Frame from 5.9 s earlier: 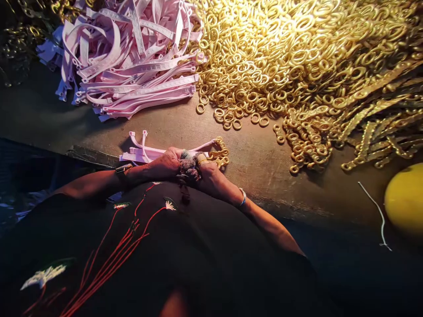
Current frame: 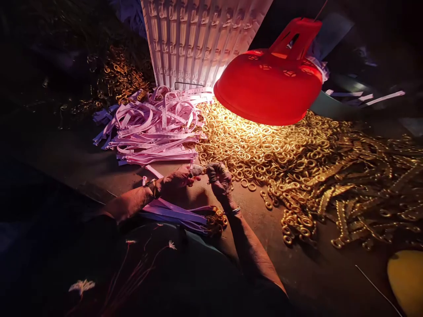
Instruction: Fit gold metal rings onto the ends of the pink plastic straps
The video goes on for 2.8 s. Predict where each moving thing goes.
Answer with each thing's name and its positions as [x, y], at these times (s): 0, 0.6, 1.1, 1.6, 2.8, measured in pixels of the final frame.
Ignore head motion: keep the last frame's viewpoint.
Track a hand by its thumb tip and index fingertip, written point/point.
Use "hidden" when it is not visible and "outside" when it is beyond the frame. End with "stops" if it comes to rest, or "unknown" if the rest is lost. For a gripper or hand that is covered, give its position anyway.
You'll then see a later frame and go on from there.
pink plastic strap: [163, 178] [166, 182] [167, 187] [169, 187] [161, 200]
right hand: [210, 167]/[207, 170] [207, 167]/[205, 171] [205, 172]/[208, 179] [201, 196]/[204, 193] [191, 210]/[196, 210]

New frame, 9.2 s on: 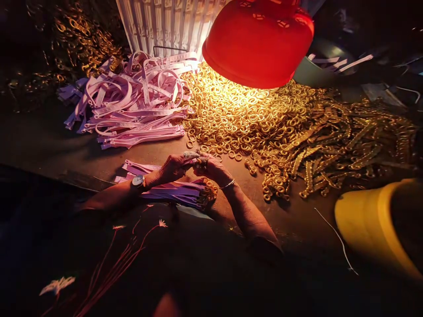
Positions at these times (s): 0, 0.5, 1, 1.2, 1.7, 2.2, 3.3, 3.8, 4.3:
pink plastic strap: [157, 169] [154, 169] [156, 169] [154, 166] [156, 170] [155, 169] [156, 177] stops
gold ring link: [195, 162] [188, 156] [189, 146] [190, 145] hidden hidden hidden hidden hidden
gold ring link: [200, 161] [196, 156] [201, 150] [202, 142] [196, 151] [196, 151] hidden hidden hidden
left hand: [195, 164]/[196, 161] [194, 157]/[189, 158] [190, 144]/[190, 147] [191, 144]/[190, 146] [194, 150]/[188, 154] [199, 152]/[191, 156] [189, 188]/[179, 189] [191, 198]/[181, 196] [192, 194]/[181, 193]
right hand: [194, 162]/[195, 159] [193, 153]/[196, 159] [206, 135]/[202, 141] [206, 136]/[206, 140] unknown

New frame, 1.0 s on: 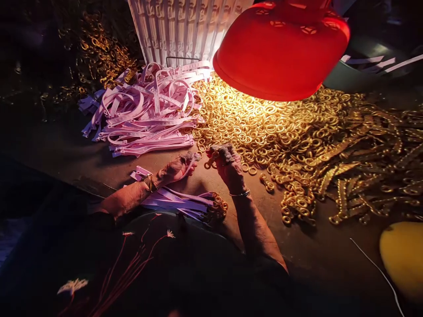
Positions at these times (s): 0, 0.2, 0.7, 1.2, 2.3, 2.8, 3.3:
pink plastic strap: [162, 180] [160, 178] [161, 182] [160, 181] [161, 190] stops
left hand: [198, 157]/[198, 159] [199, 156]/[198, 158] [203, 163]/[195, 166] [207, 166]/[198, 169] [195, 206]/[184, 206] [195, 218]/[186, 213] [197, 214]/[186, 210]

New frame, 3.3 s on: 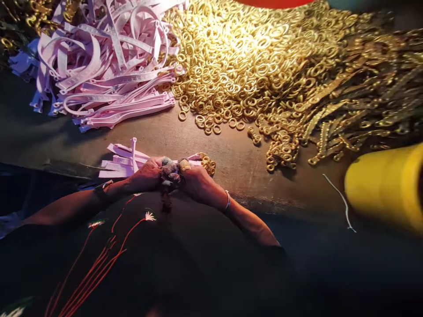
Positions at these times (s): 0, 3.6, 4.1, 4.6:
gold ring link: hidden [175, 128] [178, 125] [182, 121]
left hand: [183, 173]/[173, 172] [182, 132]/[179, 132] unknown

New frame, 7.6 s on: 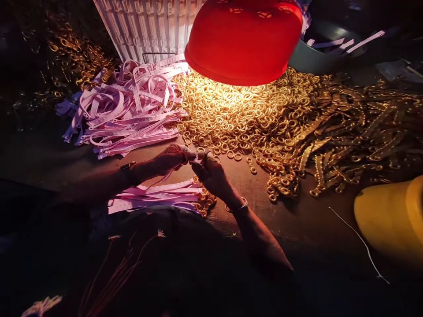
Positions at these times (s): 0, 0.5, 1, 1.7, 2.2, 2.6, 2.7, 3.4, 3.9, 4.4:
pink plastic strap: [162, 179] [146, 190] [147, 191] [160, 187] stops
pink plastic strap: hidden hidden hidden hidden [144, 142] [143, 140] [143, 143] [144, 162] [145, 176] [140, 178]
gold ring link: hidden hidden hidden hidden [255, 162] [239, 159] [221, 156] [197, 156] [178, 155] [176, 156]
left hand: [202, 158]/[189, 163] [193, 198]/[184, 200] [193, 200]/[186, 201] [182, 168]/[184, 164] [165, 140]/[166, 138] [169, 135]/[166, 134] [171, 139]/[168, 137] unknown
right hand: [194, 163]/[199, 167] [184, 199]/[193, 195] [176, 201]/[186, 199] [252, 174]/[254, 167] [256, 172]/[258, 164] [237, 165]/[234, 162] [218, 163]/[214, 159] [199, 137]/[198, 137] [209, 107]/[211, 100] [207, 119]/[203, 117]

